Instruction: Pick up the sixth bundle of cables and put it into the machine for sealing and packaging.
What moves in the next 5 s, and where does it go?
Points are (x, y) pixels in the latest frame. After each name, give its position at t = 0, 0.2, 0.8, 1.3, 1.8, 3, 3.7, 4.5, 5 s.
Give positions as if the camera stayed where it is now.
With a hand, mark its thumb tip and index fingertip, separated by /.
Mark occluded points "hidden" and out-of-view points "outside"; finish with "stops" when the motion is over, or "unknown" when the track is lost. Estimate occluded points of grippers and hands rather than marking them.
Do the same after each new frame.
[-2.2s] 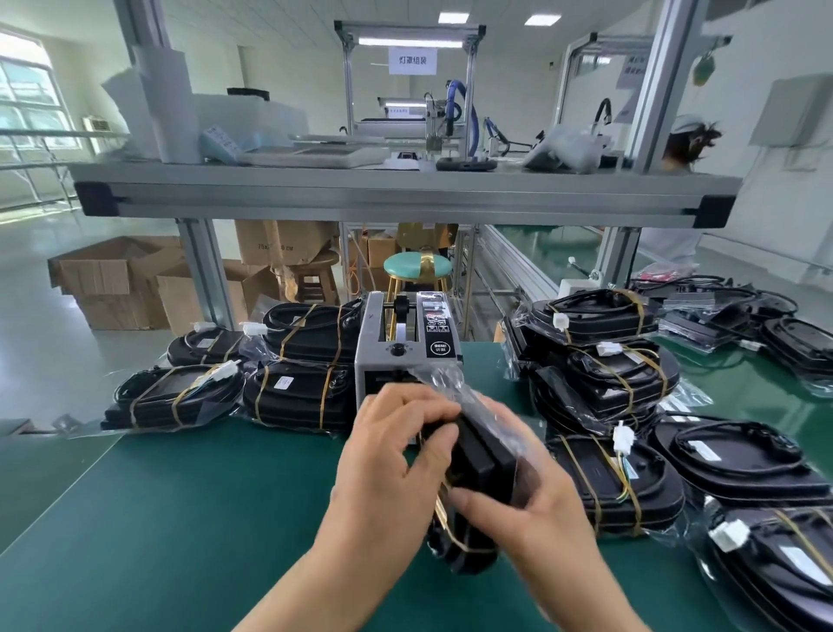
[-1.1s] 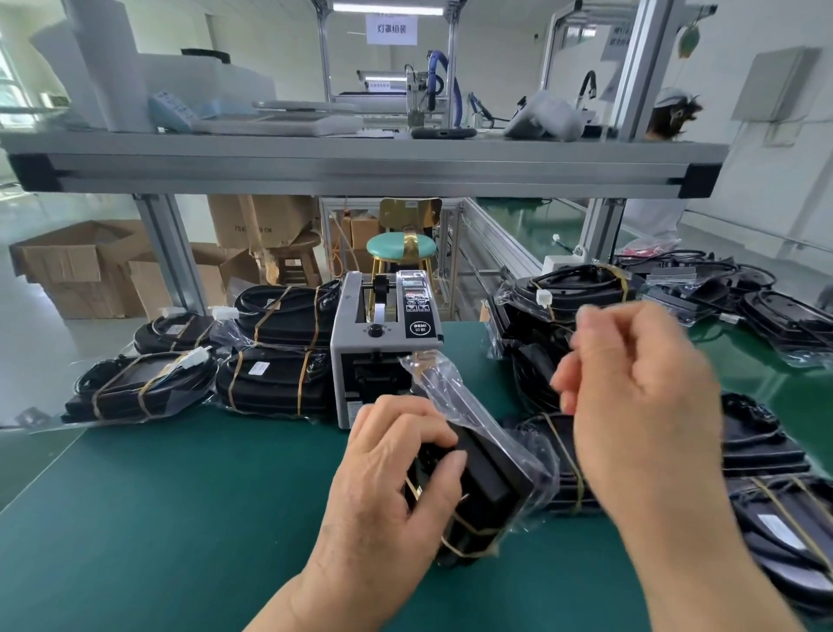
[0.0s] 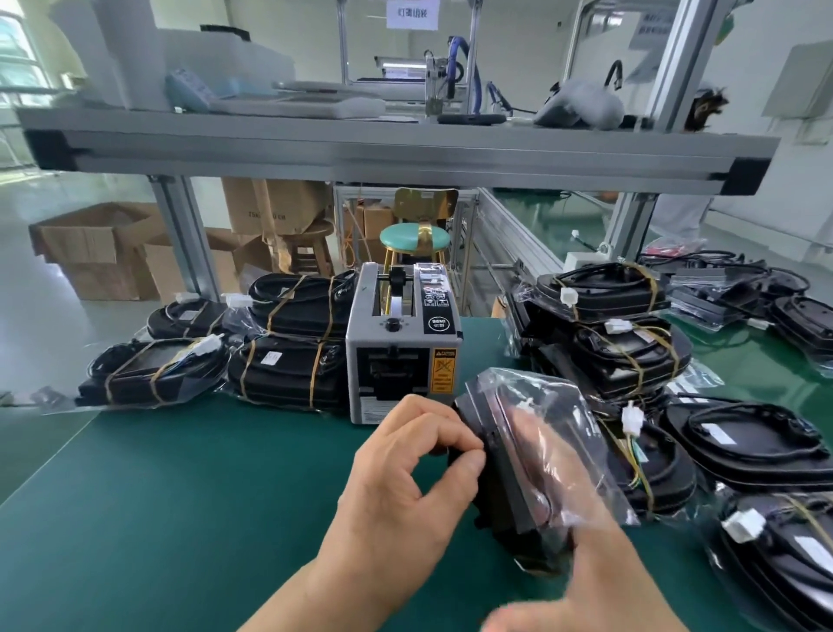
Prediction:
black lamp unit with bundled cable in plastic: (521, 480) (540, 473) (539, 463) (546, 472) (538, 474) (541, 476) (512, 473) (479, 513) (468, 509)
left hand: (480, 455)/(482, 458) (486, 453)/(496, 438) (392, 363)/(392, 371) (495, 406)/(475, 423) (522, 425)/(513, 436) (541, 452)/(520, 397) (487, 434)/(493, 373) (503, 574)/(481, 498) (395, 421)/(404, 419)
right hand: (472, 625)/(497, 411) (473, 540)/(511, 416) (483, 490)/(505, 444) (501, 525)/(526, 414) (493, 534)/(519, 417) (496, 532)/(524, 431) (439, 546)/(512, 430) (529, 534)/(539, 540) (475, 569)/(508, 525)

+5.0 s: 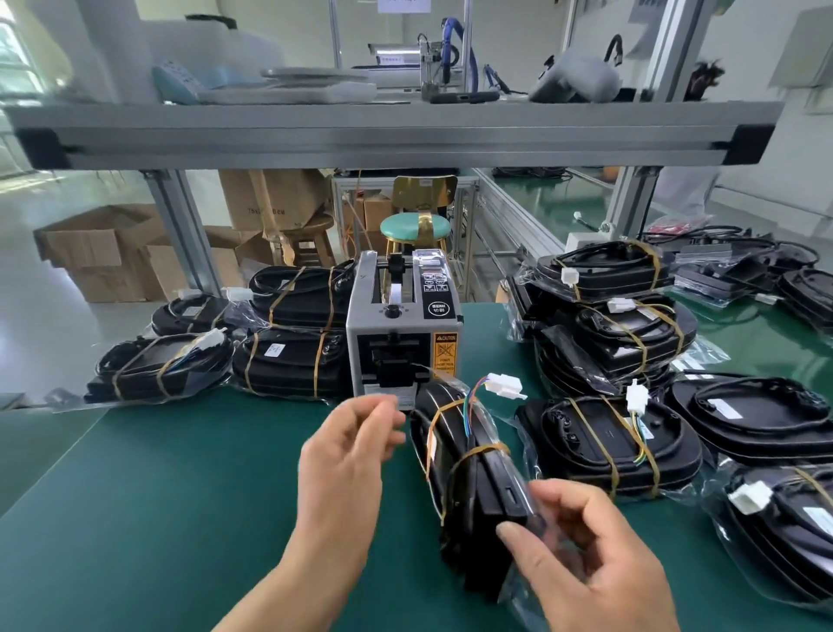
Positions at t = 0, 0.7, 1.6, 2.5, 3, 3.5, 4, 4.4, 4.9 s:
left hand: (396, 405)/(406, 403) (394, 353)/(390, 358) (505, 483)/(484, 495) (484, 496)/(474, 489) (493, 467)/(457, 415) (515, 511)/(475, 431) (432, 427)/(443, 423) (431, 418)/(427, 440) (420, 392)/(445, 367)
right hand: (480, 547)/(512, 502) (486, 552)/(516, 502) (485, 549)/(508, 503) (468, 545)/(500, 505) (480, 546)/(504, 505) (546, 518)/(518, 485) (431, 443)/(436, 429) (425, 454)/(431, 430) (420, 461)/(423, 426)

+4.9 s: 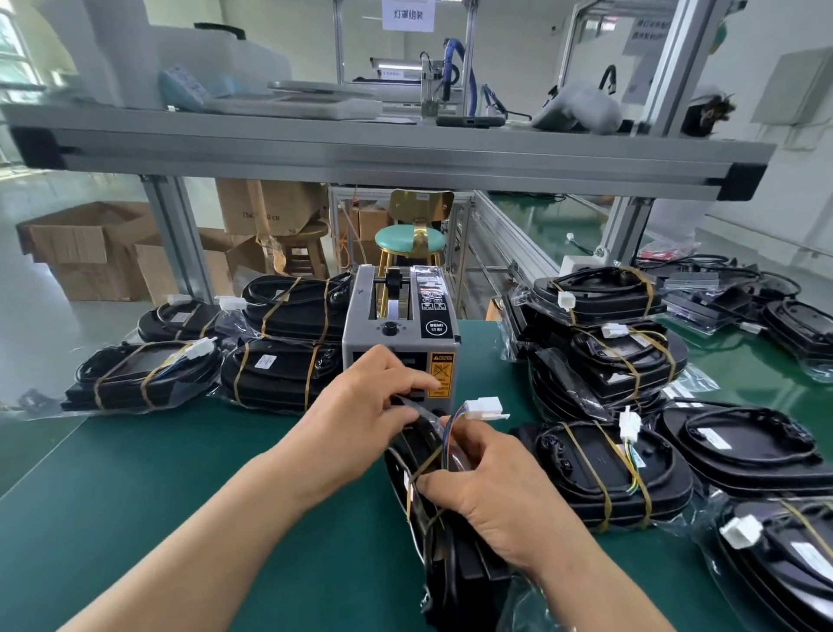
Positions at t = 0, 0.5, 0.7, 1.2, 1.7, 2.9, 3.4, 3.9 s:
black lamp unit with bundled cable in plastic: (453, 515) (446, 509) (448, 509) (465, 512) (465, 516) (463, 525) (467, 530) (442, 516)
left hand: (415, 413)/(442, 389) (387, 350)/(395, 355) (360, 378)/(365, 383) (386, 369)/(386, 378) (427, 394)/(414, 400) (473, 425)/(456, 427) (474, 411)/(450, 404) (396, 410)/(402, 413)
right hand: (415, 487)/(418, 450) (417, 482)/(426, 407) (423, 467)/(443, 409) (450, 460)/(460, 420) (454, 462)/(468, 421) (448, 457)/(474, 435) (441, 465)/(455, 413) (403, 502)/(400, 415)

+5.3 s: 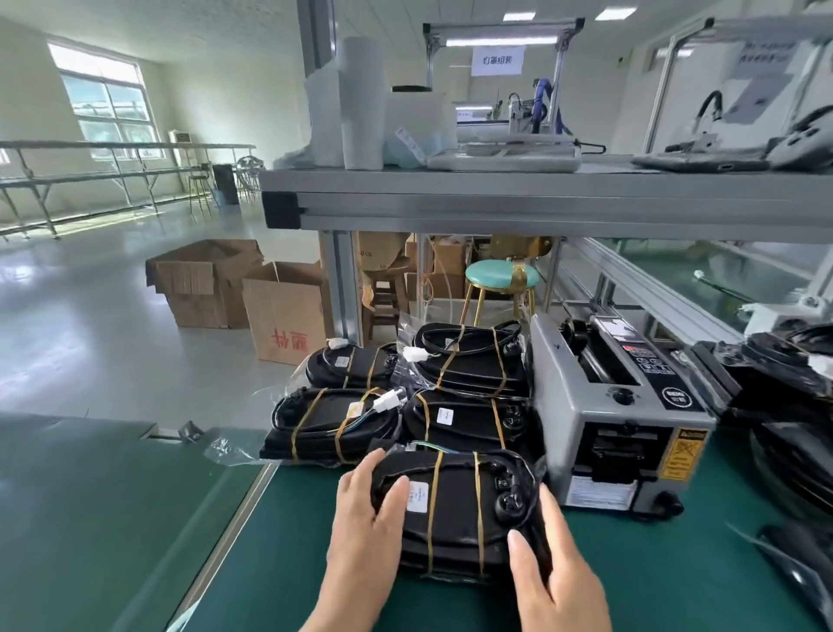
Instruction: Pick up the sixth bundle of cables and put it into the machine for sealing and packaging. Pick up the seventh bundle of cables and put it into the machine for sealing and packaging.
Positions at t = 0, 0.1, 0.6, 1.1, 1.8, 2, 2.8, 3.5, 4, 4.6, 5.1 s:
left hand: (399, 474)/(383, 442) (402, 478)/(386, 447) (422, 479)/(386, 441) outside outside outside outside outside (584, 499)/(601, 486) outside/(828, 460) outside
right hand: (505, 541)/(530, 480) (508, 548)/(529, 488) (544, 524)/(567, 478) outside outside outside outside outside outside/(827, 556) outside outside/(798, 553)

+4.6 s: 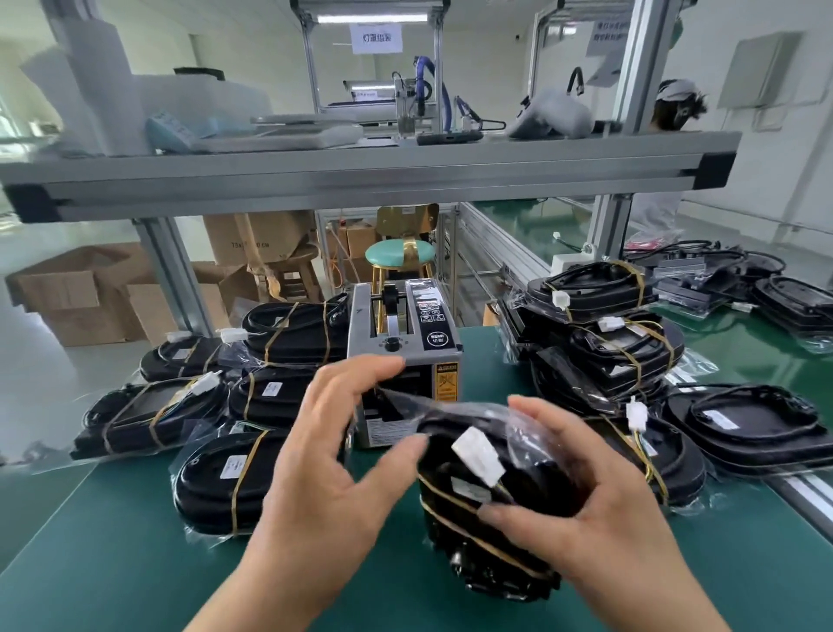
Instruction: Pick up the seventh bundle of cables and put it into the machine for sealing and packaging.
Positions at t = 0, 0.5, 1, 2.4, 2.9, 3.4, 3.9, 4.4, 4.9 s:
black lamp unit with bundled cable in plastic: (497, 502) (463, 513) (500, 478) (489, 488) (483, 488) (483, 490) (484, 490) (481, 490) (454, 475)
left hand: (418, 434)/(408, 361) (493, 407)/(484, 422) (376, 409)/(388, 416) (467, 423)/(458, 446) (463, 436)/(446, 453) (466, 435)/(458, 454) (464, 445)/(450, 453) (451, 430)/(437, 419) (477, 466)/(454, 418)
right hand: (478, 553)/(493, 419) (450, 557)/(427, 438) (462, 518)/(490, 409) (446, 548)/(461, 424) (443, 546)/(459, 428) (441, 547)/(456, 431) (439, 547)/(454, 431) (440, 549)/(459, 426) (409, 535)/(458, 413)

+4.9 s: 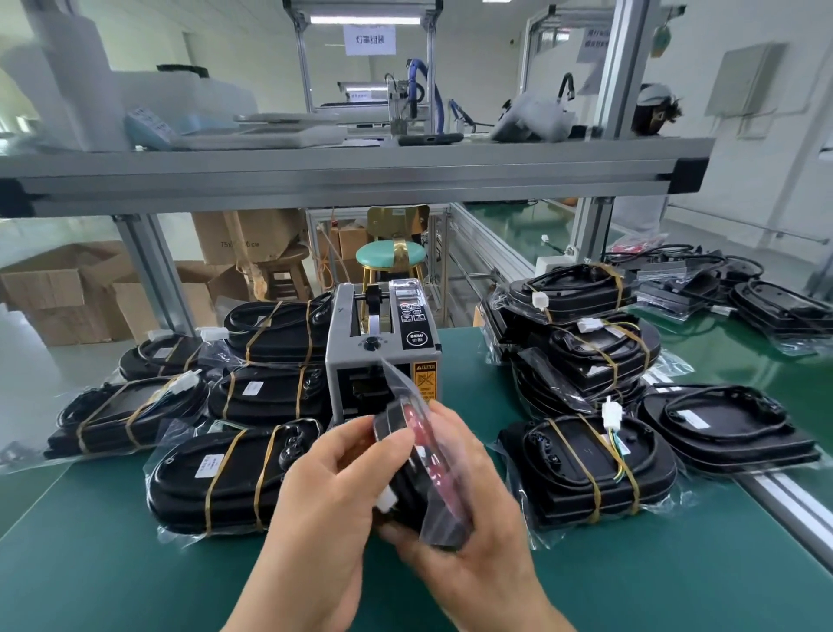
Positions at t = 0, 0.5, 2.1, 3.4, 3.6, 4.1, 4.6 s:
black lamp unit with bundled cable in plastic: (419, 472) (444, 496) hidden (458, 517) (457, 518) (451, 518) (449, 518)
left hand: (442, 462)/(423, 416) (424, 516)/(412, 474) unknown
right hand: (379, 532)/(430, 412) (425, 534)/(461, 455) unknown

